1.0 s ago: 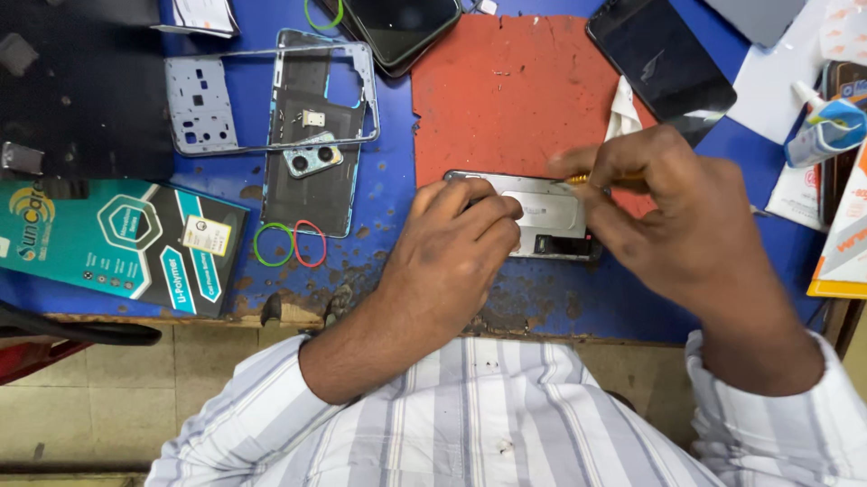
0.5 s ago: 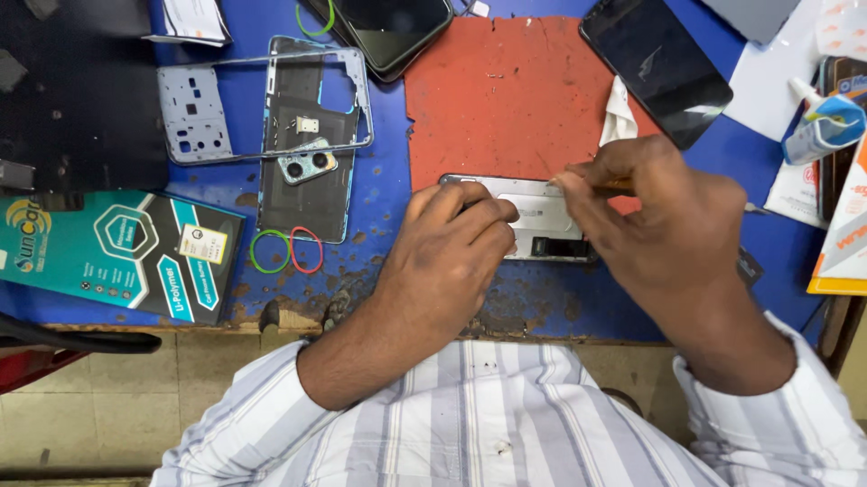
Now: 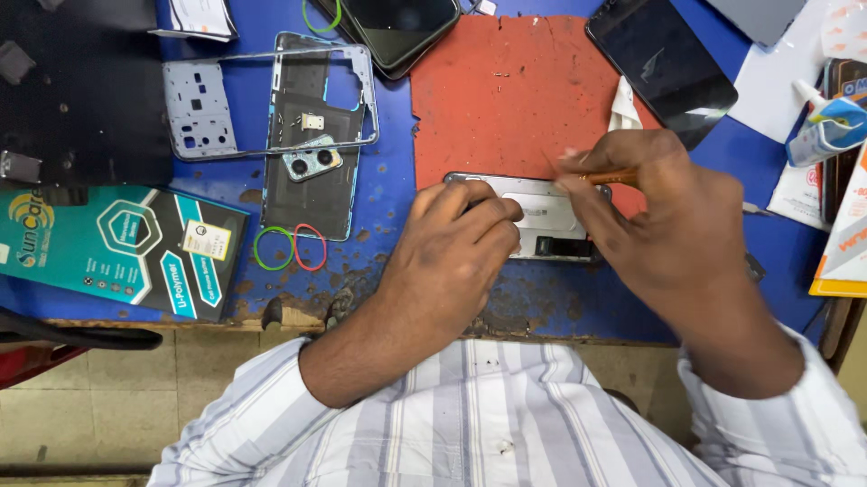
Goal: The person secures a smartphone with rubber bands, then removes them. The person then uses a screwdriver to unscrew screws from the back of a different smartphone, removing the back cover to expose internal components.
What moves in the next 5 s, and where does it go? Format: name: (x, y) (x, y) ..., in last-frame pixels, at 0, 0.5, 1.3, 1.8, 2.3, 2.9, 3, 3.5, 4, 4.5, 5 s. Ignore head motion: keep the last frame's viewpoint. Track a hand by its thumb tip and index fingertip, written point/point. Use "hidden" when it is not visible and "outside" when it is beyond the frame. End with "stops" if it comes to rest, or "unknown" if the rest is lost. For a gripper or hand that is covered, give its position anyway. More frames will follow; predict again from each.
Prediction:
gold precision screwdriver: (612, 177) (611, 171) (662, 190) (620, 269) (630, 262) (638, 257) (643, 260) (631, 275) (634, 268) (592, 266) (574, 267)
left hand: (502, 258)/(511, 244) (503, 258)/(512, 242) (512, 254)/(506, 246) (519, 263)/(503, 247) (518, 258)/(509, 247) (522, 264)/(517, 253) (521, 262)/(517, 252) (519, 261)/(515, 248) (503, 261)/(505, 249) (501, 262)/(502, 261) (498, 262)/(501, 260)
right hand: (573, 181)/(605, 166) (569, 183)/(605, 155) (596, 185)/(672, 164) (583, 267)/(662, 256) (591, 261)/(670, 251) (599, 259)/(681, 240) (602, 261)/(679, 245) (591, 271)/(671, 262) (593, 264)/(655, 255) (550, 262)/(577, 261) (544, 244)/(593, 229)

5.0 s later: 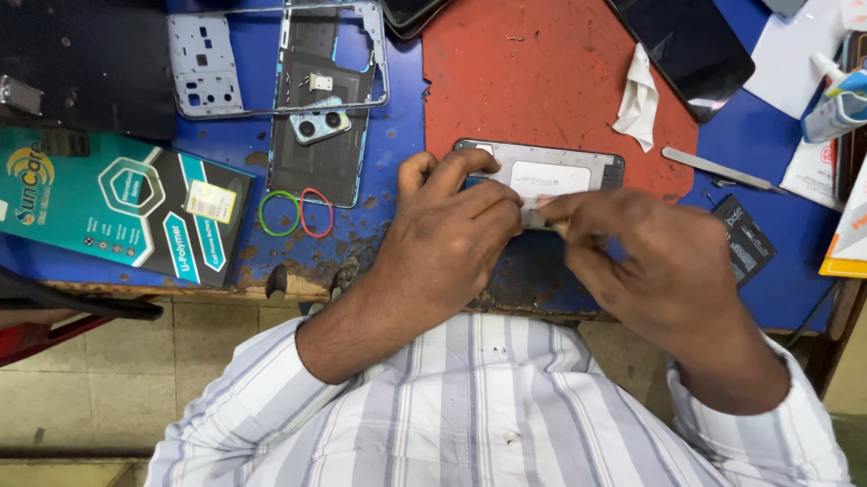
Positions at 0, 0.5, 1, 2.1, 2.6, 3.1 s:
gold precision screwdriver: (585, 233) (592, 231) (592, 231) (717, 181) (711, 242) (630, 256)
left hand: (508, 228)/(511, 226) (506, 229)/(507, 226) (473, 226)/(500, 209) (519, 227)/(501, 205) (525, 238)/(510, 222) (528, 239)/(516, 225)
right hand: (555, 211)/(607, 193) (547, 221)/(583, 206) (550, 229)/(576, 211) (670, 184)/(754, 160) (668, 231)/(763, 236) (597, 251)/(676, 241)

